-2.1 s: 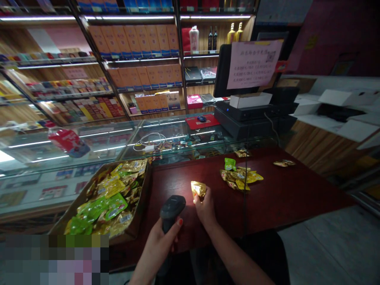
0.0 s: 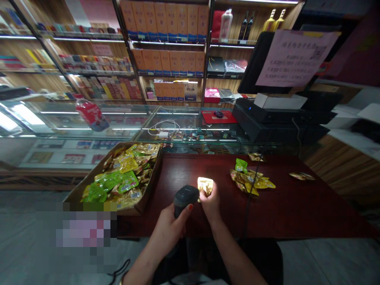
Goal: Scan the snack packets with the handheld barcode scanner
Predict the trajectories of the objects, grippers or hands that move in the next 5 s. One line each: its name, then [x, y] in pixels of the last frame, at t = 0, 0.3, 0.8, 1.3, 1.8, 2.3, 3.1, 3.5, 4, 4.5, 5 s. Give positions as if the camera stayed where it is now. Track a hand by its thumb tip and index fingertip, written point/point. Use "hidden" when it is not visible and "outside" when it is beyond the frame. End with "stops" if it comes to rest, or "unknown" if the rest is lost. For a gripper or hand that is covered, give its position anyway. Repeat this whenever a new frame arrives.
black handheld barcode scanner: [184, 202] [183, 202] [170, 203] [170, 204] [174, 203] [173, 204] [176, 207] [169, 205] [169, 203] [171, 203] [173, 206]
gold foil snack packet: [205, 187] [204, 187] [173, 171] hidden hidden hidden hidden hidden hidden hidden hidden
gold foil snack packet: [237, 178] [237, 178] [237, 178] [237, 178] [227, 178] [205, 183] [204, 185] [160, 168] hidden hidden hidden
gold foil snack packet: hidden hidden hidden hidden hidden [240, 188] [240, 188] [240, 188] [240, 188] [222, 184] [204, 192]
left hand: [191, 205]/[188, 217] [191, 205]/[188, 216] [176, 204]/[177, 213] [176, 206]/[176, 214] [180, 208]/[178, 215] [181, 209]/[179, 216] [183, 218]/[180, 223] [176, 206]/[175, 215] [176, 207]/[175, 216] [178, 208]/[175, 216] [182, 212]/[179, 218]
right hand: [203, 190]/[208, 181] [203, 191]/[207, 180] [173, 171]/[179, 160] [167, 157]/[167, 148] [223, 181]/[226, 175] [202, 188]/[215, 180] [203, 190]/[213, 175] [156, 170]/[167, 153] [218, 171]/[218, 163] [222, 189]/[218, 183] [204, 194]/[214, 185]

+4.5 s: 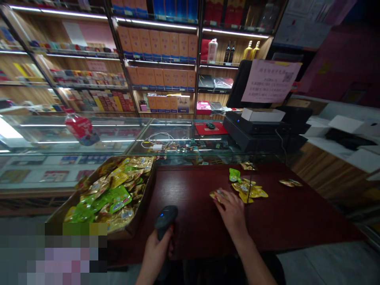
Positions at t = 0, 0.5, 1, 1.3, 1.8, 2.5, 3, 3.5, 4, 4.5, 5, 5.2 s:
black handheld barcode scanner: [166, 221] [168, 224] [171, 223] [172, 223] [175, 220] [172, 222] [174, 222] [181, 214] [183, 211] [180, 216] [179, 216] [179, 224]
gold foil snack packet: [217, 196] [200, 206] [200, 204] [200, 204] [200, 205] [200, 205] [200, 205] [200, 204] [200, 203] [200, 203] [201, 201] [205, 191]
left hand: [173, 225]/[170, 235] [178, 230]/[174, 237] [179, 233]/[177, 240] [179, 232]/[177, 241] [182, 229]/[181, 238] [181, 231]/[178, 240] [182, 230]/[179, 243] [189, 219]/[186, 230] [192, 216]/[189, 227] [188, 221]/[186, 231] [187, 224]/[184, 232] [185, 238]/[183, 242]
right hand: [217, 202]/[214, 195] [200, 208]/[210, 198] [200, 212]/[204, 202] [200, 212]/[204, 202] [200, 212]/[204, 201] [200, 212]/[204, 201] [200, 212]/[205, 201] [199, 212]/[204, 202] [199, 212]/[204, 201] [199, 212]/[204, 201] [207, 207]/[207, 198] [211, 198]/[211, 188]

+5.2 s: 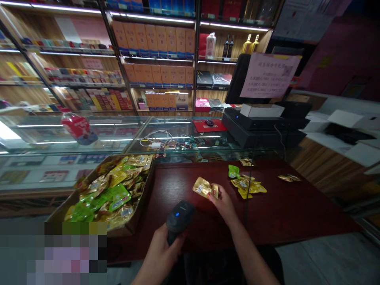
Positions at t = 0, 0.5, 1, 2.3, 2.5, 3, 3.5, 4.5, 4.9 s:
black handheld barcode scanner: [179, 221] [183, 230] [185, 229] [190, 224] [189, 224] [191, 218] [176, 219] stops
gold foil snack packet: [205, 188] [203, 196] [203, 197] [205, 195] [203, 193] [204, 194] [189, 185] hidden hidden
gold foil snack packet: [240, 183] [240, 183] [240, 183] [240, 183] [240, 183] [240, 183] [240, 183] [244, 181] [222, 181]
left hand: [185, 234]/[184, 238] [184, 244]/[188, 244] [187, 243]/[187, 246] [192, 237]/[191, 242] [192, 235]/[192, 240] [197, 229]/[193, 238] [184, 225]/[182, 234] stops
right hand: [211, 195]/[211, 185] [207, 194]/[209, 188] [206, 193]/[206, 188] [205, 196]/[204, 190] [207, 194]/[204, 190] [207, 193]/[203, 192] [192, 184]/[188, 180] [244, 181]/[251, 176] [233, 179]/[237, 174]

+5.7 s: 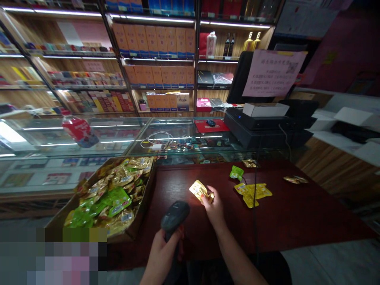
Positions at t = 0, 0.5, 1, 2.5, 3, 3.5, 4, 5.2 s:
black handheld barcode scanner: [173, 219] [177, 215] [177, 213] [167, 217] [182, 231] [183, 227] [188, 218] [172, 222]
green snack packet: [236, 173] [236, 173] [236, 173] [207, 184] [209, 188] [207, 190] [207, 191] [135, 166]
left hand: [183, 227]/[181, 237] [185, 220]/[184, 230] [185, 217]/[185, 228] [175, 222]/[177, 231] [189, 244]/[185, 249] [189, 238]/[185, 248] [193, 227]/[190, 234] [180, 227]/[179, 236]
right hand: [204, 195]/[207, 187] [203, 196]/[204, 190] [203, 195]/[206, 190] [209, 189]/[212, 176] [207, 190]/[208, 187] [207, 190]/[207, 188] [205, 189]/[206, 189] [197, 173]/[196, 168]

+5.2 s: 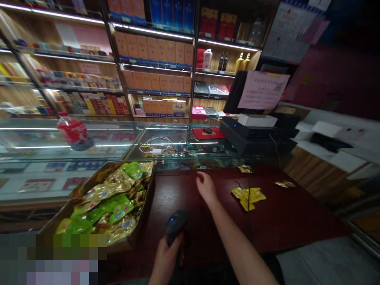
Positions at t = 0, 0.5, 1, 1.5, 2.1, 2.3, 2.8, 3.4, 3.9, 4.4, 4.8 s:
black handheld barcode scanner: [175, 227] [179, 227] [177, 225] [184, 226] [190, 221] [185, 222] [168, 232] [172, 227] [176, 227] [183, 227] [184, 225]
yellow snack packet: [243, 199] [232, 198] [205, 204] [204, 204] [205, 203] [206, 203] [127, 194] [73, 218] stops
yellow snack packet: [255, 195] [255, 195] [255, 195] [255, 195] [255, 195] [255, 195] [255, 195] [255, 195] [238, 191] [203, 209] [206, 214]
left hand: [184, 231]/[182, 242] [188, 233]/[185, 243] [187, 234]/[185, 245] [194, 239]/[191, 247] [199, 233]/[195, 241] [192, 230]/[190, 240] [178, 230]/[178, 240] [180, 231]/[179, 242] [185, 233]/[183, 244] [195, 240]/[188, 248] [196, 235]/[191, 244]
right hand: [198, 178]/[196, 173] [234, 198]/[238, 192] [208, 202]/[209, 196] [208, 204]/[208, 198] [208, 204]/[207, 198] [208, 201]/[209, 196] [128, 191]/[124, 178] [217, 185]/[220, 178] [238, 192]/[247, 181] [208, 199]/[207, 192] [208, 201]/[208, 195]

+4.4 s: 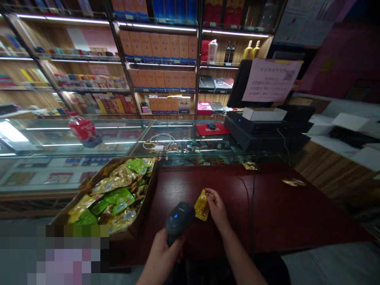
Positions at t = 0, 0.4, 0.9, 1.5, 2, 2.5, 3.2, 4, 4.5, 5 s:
black handheld barcode scanner: [178, 222] [180, 220] [185, 212] [185, 203] [177, 207] [185, 222] [168, 227] [170, 224] [171, 223] [180, 216]
yellow snack packet: [202, 205] [206, 210] [205, 213] [201, 216] [199, 207] [201, 203] [143, 195] [111, 212] stops
small gold foil snack packet: [250, 165] [250, 165] [250, 165] [250, 165] [250, 165] [250, 165] [250, 165] [247, 165] [219, 192] [208, 194]
left hand: [188, 235]/[182, 242] [190, 230]/[186, 238] [197, 217]/[192, 222] [198, 214]/[193, 211] [190, 214]/[185, 216] [195, 232]/[189, 243] [180, 228]/[177, 233] unknown
right hand: [207, 195]/[207, 189] [206, 197]/[208, 191] [203, 201]/[200, 193] [202, 202]/[203, 204] [200, 202]/[203, 191] [201, 201]/[206, 187] [140, 188]/[144, 179] [242, 166]/[244, 163] [218, 200]/[221, 188] [211, 203]/[211, 198]

